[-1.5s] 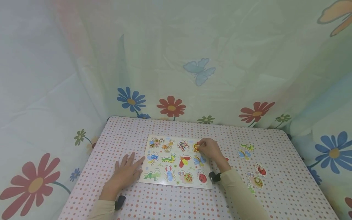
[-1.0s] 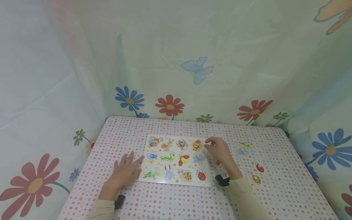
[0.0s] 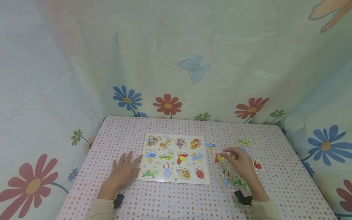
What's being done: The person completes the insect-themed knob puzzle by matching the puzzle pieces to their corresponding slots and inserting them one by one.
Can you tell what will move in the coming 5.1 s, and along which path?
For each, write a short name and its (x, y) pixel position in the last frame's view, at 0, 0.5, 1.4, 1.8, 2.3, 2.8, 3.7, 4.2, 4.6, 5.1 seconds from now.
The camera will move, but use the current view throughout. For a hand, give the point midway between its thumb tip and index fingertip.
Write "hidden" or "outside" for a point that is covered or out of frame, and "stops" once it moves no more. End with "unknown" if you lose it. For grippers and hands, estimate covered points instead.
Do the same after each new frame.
blue fly puzzle piece: (211, 147) (211, 147) (210, 146) (210, 146) (204, 147) (187, 147) (158, 151) (151, 155) stops
right hand: (231, 153) (227, 148) (218, 146) (218, 146) (213, 146) (194, 147) (165, 152) (158, 155) stops

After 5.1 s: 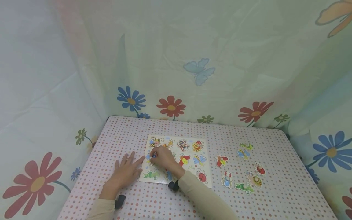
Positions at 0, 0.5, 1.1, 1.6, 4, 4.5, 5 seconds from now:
green caterpillar puzzle piece: (247, 146) (247, 146) (247, 146) (247, 146) hidden (234, 145) (221, 148)
right hand: (158, 159) (159, 158) (168, 153) (188, 149) unknown

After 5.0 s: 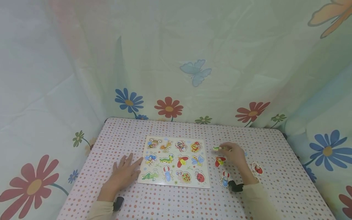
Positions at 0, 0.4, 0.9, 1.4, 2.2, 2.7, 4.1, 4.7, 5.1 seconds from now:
green caterpillar puzzle piece: (219, 149) (205, 151) (186, 155) (170, 156) (164, 159) stops
right hand: (228, 148) (214, 152) (195, 156) (178, 156) (172, 160) (173, 160) (201, 151) (226, 154) (228, 158)

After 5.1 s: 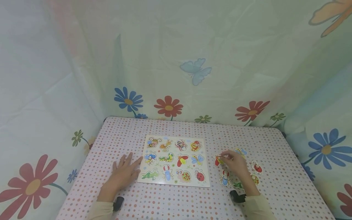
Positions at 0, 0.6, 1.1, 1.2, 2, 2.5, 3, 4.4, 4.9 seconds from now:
red-winged firefly puzzle piece: (219, 160) (219, 160) (218, 160) (216, 159) (194, 159) (183, 159) stops
right hand: (228, 157) (227, 158) (225, 157) (224, 157) (201, 157) (190, 157) (189, 158) (203, 155) (224, 149)

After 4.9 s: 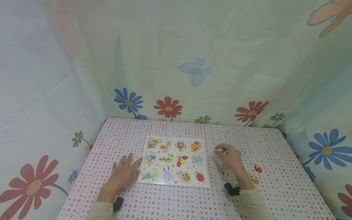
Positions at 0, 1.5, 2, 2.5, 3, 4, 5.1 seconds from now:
blue butterfly puzzle piece: (243, 153) (240, 154) (239, 153) (230, 152) (217, 154) (197, 158) (196, 160)
right hand: (223, 150) (251, 154) (251, 153) (241, 152) (227, 154) (207, 158) (206, 160)

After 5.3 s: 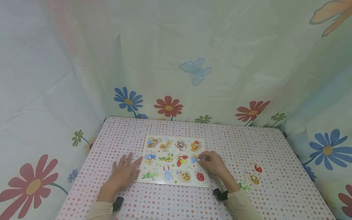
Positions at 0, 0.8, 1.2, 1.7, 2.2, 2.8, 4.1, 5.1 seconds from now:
green grasshopper puzzle piece: (244, 186) (244, 186) (244, 186) (244, 186) (240, 187) (240, 187) (186, 168) (148, 175)
right hand: (207, 160) (226, 162) (243, 167) (250, 179) (248, 184) (248, 185) (195, 167) (158, 173)

